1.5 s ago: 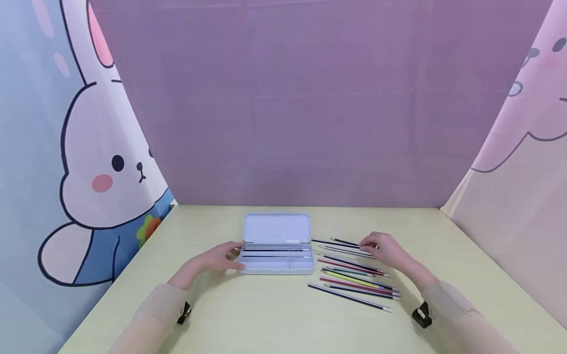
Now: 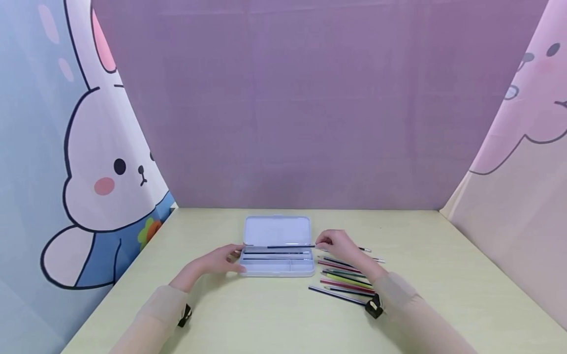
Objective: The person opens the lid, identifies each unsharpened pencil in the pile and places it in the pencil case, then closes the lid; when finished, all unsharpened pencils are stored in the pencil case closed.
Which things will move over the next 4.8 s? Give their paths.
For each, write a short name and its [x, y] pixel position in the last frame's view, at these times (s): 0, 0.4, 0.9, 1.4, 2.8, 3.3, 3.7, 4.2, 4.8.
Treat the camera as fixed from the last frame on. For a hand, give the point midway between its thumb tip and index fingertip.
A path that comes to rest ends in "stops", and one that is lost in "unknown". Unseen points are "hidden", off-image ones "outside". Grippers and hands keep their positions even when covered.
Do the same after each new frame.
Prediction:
dark blue unsharpened pencil: [295, 246] [285, 251] [280, 253] [277, 252] stops
right hand: [315, 247] [304, 250] [298, 252] [295, 251] [292, 250] [297, 245] [308, 243] [326, 244] [347, 254]

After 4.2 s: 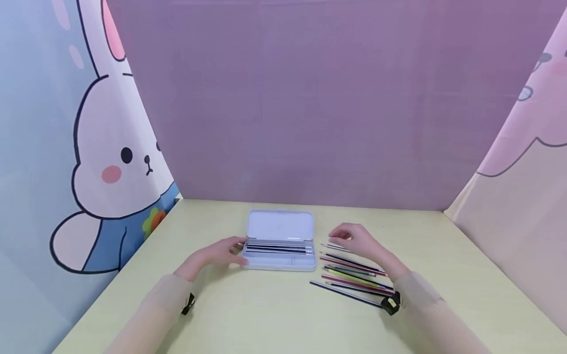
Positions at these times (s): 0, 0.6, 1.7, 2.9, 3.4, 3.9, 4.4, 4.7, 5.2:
red unsharpened pencil: [353, 266] [353, 266] [353, 266] [353, 263] [353, 260] [353, 258] [349, 250] [343, 243] [330, 241]
right hand: [328, 240] [349, 251] [367, 269] [368, 271] [369, 268] [371, 262] [366, 254] [361, 251] [350, 248]

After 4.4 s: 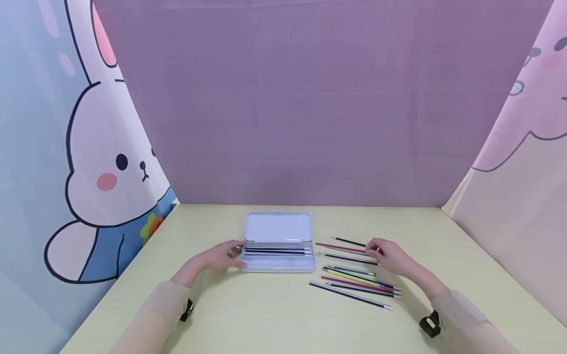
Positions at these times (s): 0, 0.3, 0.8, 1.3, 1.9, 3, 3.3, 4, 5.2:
red unsharpened pencil: [347, 250] [341, 243] [328, 241] [313, 241] [297, 240] [283, 248] [280, 248] [276, 249] [276, 252]
right hand: [365, 253] [360, 250] [349, 247] [335, 245] [319, 243] [301, 249] [299, 249] [294, 251] [296, 246]

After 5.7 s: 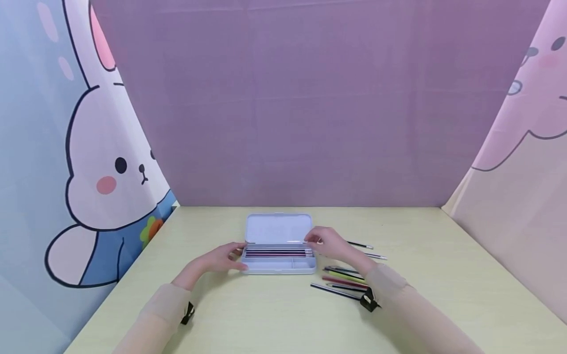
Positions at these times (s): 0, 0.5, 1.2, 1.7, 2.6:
right hand: [305, 244] [319, 244] [346, 257] [362, 270] [368, 282]

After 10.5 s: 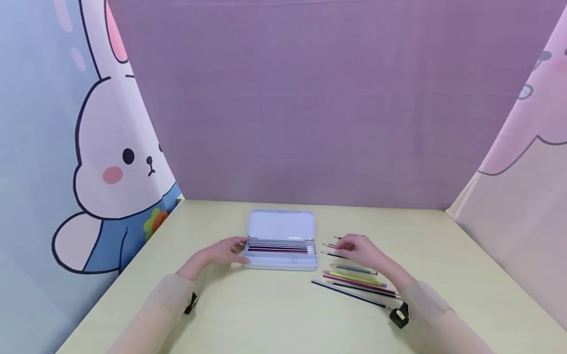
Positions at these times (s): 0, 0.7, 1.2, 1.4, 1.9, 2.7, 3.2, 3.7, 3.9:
right hand: [334, 252] [353, 262] [364, 273] [366, 278] [367, 285] [371, 287] [371, 287] [371, 281] [370, 278]

